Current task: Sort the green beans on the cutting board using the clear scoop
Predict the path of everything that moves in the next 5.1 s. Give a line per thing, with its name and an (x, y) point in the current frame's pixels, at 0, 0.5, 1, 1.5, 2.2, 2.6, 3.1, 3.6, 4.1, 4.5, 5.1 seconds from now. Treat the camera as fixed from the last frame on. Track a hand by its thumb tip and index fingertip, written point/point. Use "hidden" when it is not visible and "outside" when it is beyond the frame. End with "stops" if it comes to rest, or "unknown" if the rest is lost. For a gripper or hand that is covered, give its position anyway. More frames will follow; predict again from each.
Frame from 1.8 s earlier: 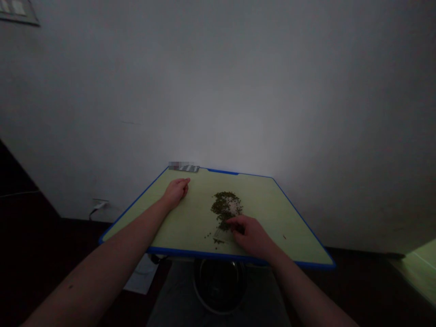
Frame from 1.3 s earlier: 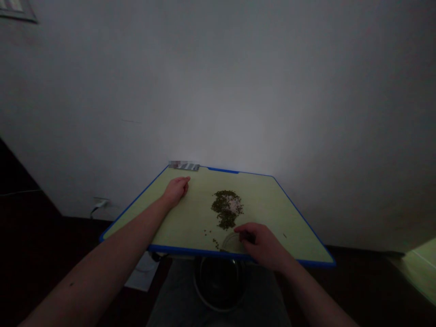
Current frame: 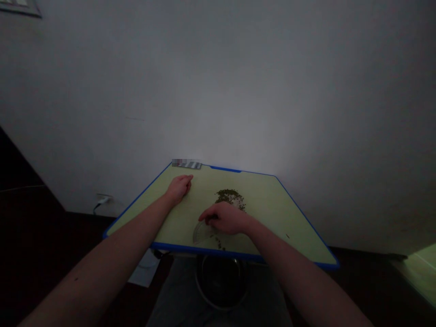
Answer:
clear plastic scoop: (202, 233) (226, 238) (240, 243) (237, 234) (236, 238) (234, 242) (232, 236) (233, 242) (229, 235) (233, 242) (249, 225)
right hand: (212, 223)/(199, 222) (239, 231)/(224, 225) (252, 237)/(241, 230) (250, 234)/(240, 226) (248, 234)/(238, 227) (246, 236)/(235, 229) (244, 232)/(234, 225) (245, 236)/(233, 230) (242, 231)/(231, 224) (246, 236)/(234, 229) (258, 224)/(250, 216)

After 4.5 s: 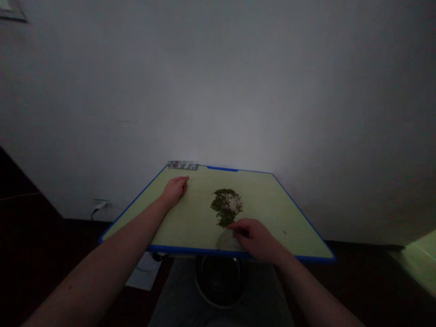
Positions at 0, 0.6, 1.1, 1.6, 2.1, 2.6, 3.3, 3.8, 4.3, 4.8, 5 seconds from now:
clear plastic scoop: (227, 240) (243, 223) (237, 223) (237, 224) (236, 228) (235, 223) (234, 223) (223, 231) (229, 239) (228, 239) (231, 242)
right hand: (239, 234)/(228, 227) (252, 221)/(244, 214) (246, 222)/(237, 214) (246, 223)/(237, 215) (247, 227)/(238, 219) (245, 223)/(237, 215) (242, 223)/(234, 215) (235, 225)/(226, 218) (241, 234)/(232, 227) (239, 233)/(231, 226) (243, 236)/(234, 229)

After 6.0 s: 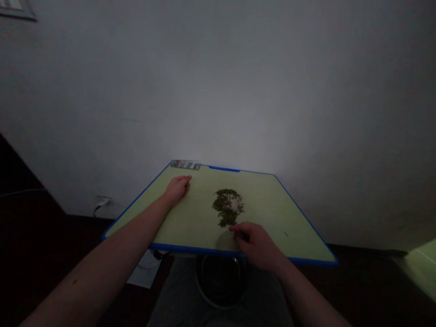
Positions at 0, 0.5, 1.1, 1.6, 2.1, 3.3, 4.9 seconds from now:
clear plastic scoop: (227, 241) (245, 235) (240, 235) (242, 233) (256, 230) (261, 211) (263, 226)
right hand: (239, 236)/(229, 229) (257, 237)/(250, 226) (251, 233)/(245, 224) (250, 234)/(243, 226) (267, 233)/(262, 224) (272, 209)/(264, 203) (275, 220)/(265, 216)

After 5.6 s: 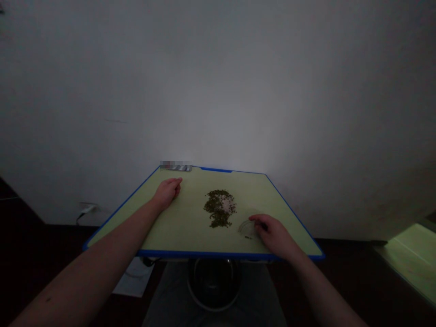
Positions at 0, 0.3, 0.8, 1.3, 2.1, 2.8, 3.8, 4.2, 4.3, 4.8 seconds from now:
clear plastic scoop: (247, 229) (245, 224) (258, 212) (253, 235) (226, 248) (234, 221) stops
right hand: (259, 225)/(250, 218) (256, 222)/(250, 214) (268, 212)/(264, 205) (263, 235)/(257, 226) (239, 248)/(233, 236) (247, 221)/(239, 214) stops

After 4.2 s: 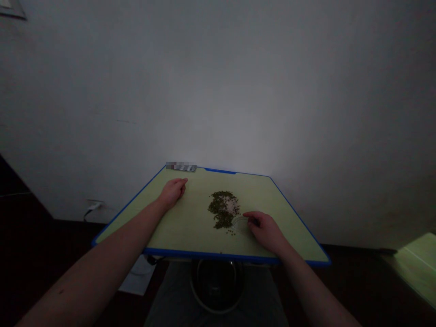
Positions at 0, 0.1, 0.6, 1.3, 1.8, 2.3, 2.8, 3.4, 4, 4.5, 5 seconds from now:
clear plastic scoop: (240, 223) (242, 223) (240, 223) (234, 232) (235, 245) (233, 229) (230, 244) (219, 235) (240, 236) (245, 224) (241, 224)
right hand: (252, 224)/(244, 216) (253, 223)/(245, 216) (251, 223)/(243, 216) (246, 227)/(238, 220) (248, 243)/(239, 234) (244, 228)/(236, 220) (244, 243)/(235, 234) (231, 232)/(222, 224) (251, 235)/(244, 227) (256, 224)/(250, 216) (252, 223)/(247, 215)

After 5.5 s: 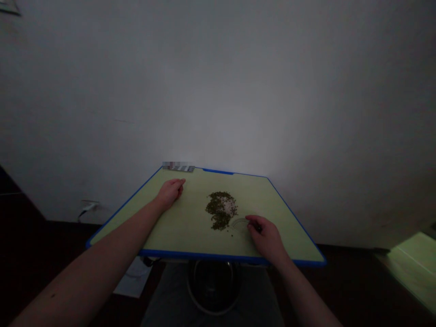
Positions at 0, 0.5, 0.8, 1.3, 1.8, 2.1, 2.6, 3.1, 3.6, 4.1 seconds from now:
clear plastic scoop: (239, 225) (243, 225) (241, 225) (249, 218) (244, 219) (240, 222) (238, 222) (236, 224) (245, 221) (246, 219)
right hand: (251, 225)/(246, 218) (255, 224)/(250, 217) (252, 224)/(247, 217) (258, 218)/(255, 211) (254, 219)/(250, 212) (249, 220)/(243, 213) (248, 220)/(242, 213) (248, 222)/(241, 216) (254, 220)/(250, 214) (255, 220)/(251, 213)

